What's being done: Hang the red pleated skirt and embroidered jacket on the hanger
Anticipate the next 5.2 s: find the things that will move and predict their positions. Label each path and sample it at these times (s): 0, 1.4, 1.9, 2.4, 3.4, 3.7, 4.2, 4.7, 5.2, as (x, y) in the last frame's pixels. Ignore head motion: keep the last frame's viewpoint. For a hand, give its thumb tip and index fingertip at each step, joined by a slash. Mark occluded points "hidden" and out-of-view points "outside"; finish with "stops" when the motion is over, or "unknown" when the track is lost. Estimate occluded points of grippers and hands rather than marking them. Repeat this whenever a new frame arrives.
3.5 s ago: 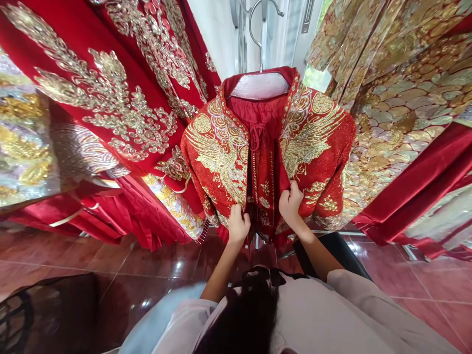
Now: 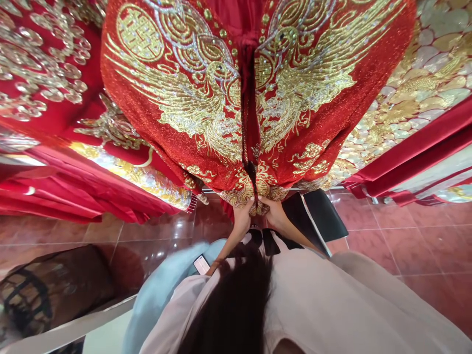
red jacket with gold embroidery: (257, 103) (252, 111) (251, 112) (249, 113) (249, 119) (250, 123) (243, 123) (249, 118) (249, 112)
left hand: (254, 197)/(247, 190) (256, 199)/(254, 204) (255, 198)/(255, 203) (254, 197)/(252, 198) unknown
right hand: (258, 198)/(262, 192) (258, 200)/(257, 204) (257, 199)/(257, 203) (256, 191)/(254, 195) outside outside/(363, 26) outside/(333, 8) outside (347, 22)/outside

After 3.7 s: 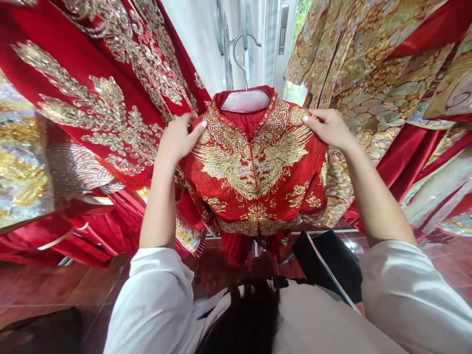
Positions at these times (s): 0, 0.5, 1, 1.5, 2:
left hand: (204, 121)/(196, 125) (211, 105)/(204, 123) (209, 111)/(202, 125) (205, 130)/(196, 141) (207, 133)/(198, 144)
right hand: (302, 117)/(307, 126) (279, 110)/(290, 121) (288, 110)/(292, 116) (294, 129)/(299, 117) (255, 159)/(263, 150)

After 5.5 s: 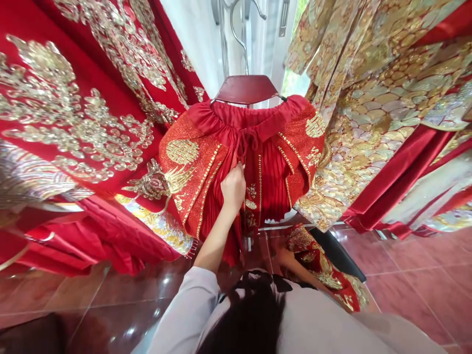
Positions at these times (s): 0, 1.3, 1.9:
red pleated skirt: (243, 167) (253, 173) (251, 171)
left hand: (240, 169)/(240, 166) (243, 188)/(241, 178) (237, 184)/(237, 189)

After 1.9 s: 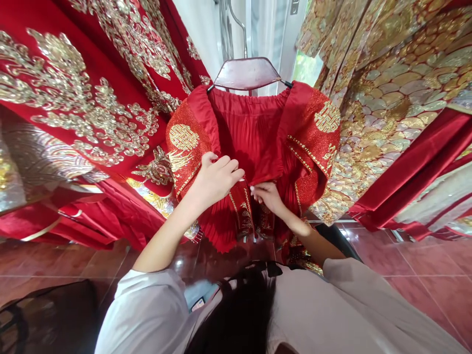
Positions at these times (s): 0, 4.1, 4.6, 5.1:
red pleated skirt: (252, 162) (248, 175) (264, 168) (247, 169)
left hand: (236, 173)/(236, 178) (262, 97)/(263, 90) (284, 79)/(285, 79) (287, 77)/(283, 73)
right hand: (250, 187)/(251, 196) (322, 100)/(327, 124) (351, 121)/(349, 105) (279, 126)/(267, 129)

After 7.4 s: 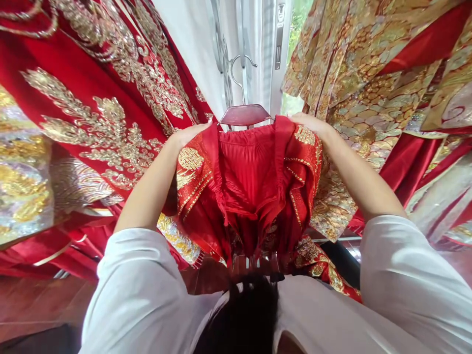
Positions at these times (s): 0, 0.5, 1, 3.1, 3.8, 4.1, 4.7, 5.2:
red pleated skirt: (249, 187) (245, 184) (247, 180) (253, 170) (251, 175) (251, 176) (256, 168) (255, 170)
left hand: (216, 121)/(215, 138) (212, 130)/(207, 145) (209, 135)/(202, 145) (260, 215)/(257, 215) (257, 240)/(256, 249) (259, 241)/(257, 253) (259, 240)/(259, 250) (255, 222)/(248, 220)
right hand: (280, 117)/(288, 129) (284, 122)/(295, 134) (291, 125)/(295, 136) (267, 205)/(276, 212) (261, 243)/(265, 240) (261, 241)/(261, 239) (253, 234)/(258, 243) (252, 211)/(253, 219)

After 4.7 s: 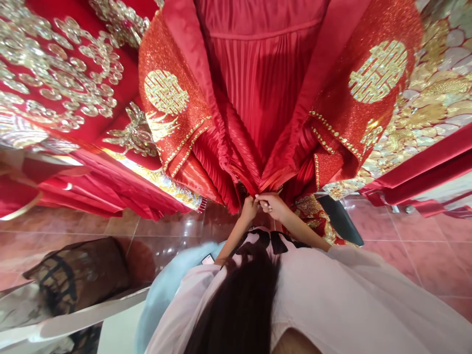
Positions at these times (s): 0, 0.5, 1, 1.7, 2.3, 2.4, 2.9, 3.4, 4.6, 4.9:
red pleated skirt: (265, 108) (264, 110) (265, 107) (267, 112) (266, 112) (266, 111) (266, 113) (266, 111) (267, 123) (268, 120)
left hand: (259, 196)/(258, 204) (258, 178)/(250, 176) (257, 177)/(258, 179) (258, 182)/(260, 182) (246, 171)/(250, 173) (246, 172)/(250, 174) (253, 179)/(258, 182) (240, 179)/(247, 180) (218, 165)/(206, 168) (214, 173)/(204, 173)
right hand: (254, 193)/(259, 201) (256, 169)/(256, 178) (255, 168)/(257, 174) (252, 161)/(256, 175) (259, 172)/(257, 175) (259, 162)/(260, 162) (263, 179)/(266, 188) (253, 178)/(252, 179) (247, 185)/(247, 191) (253, 183)/(252, 184)

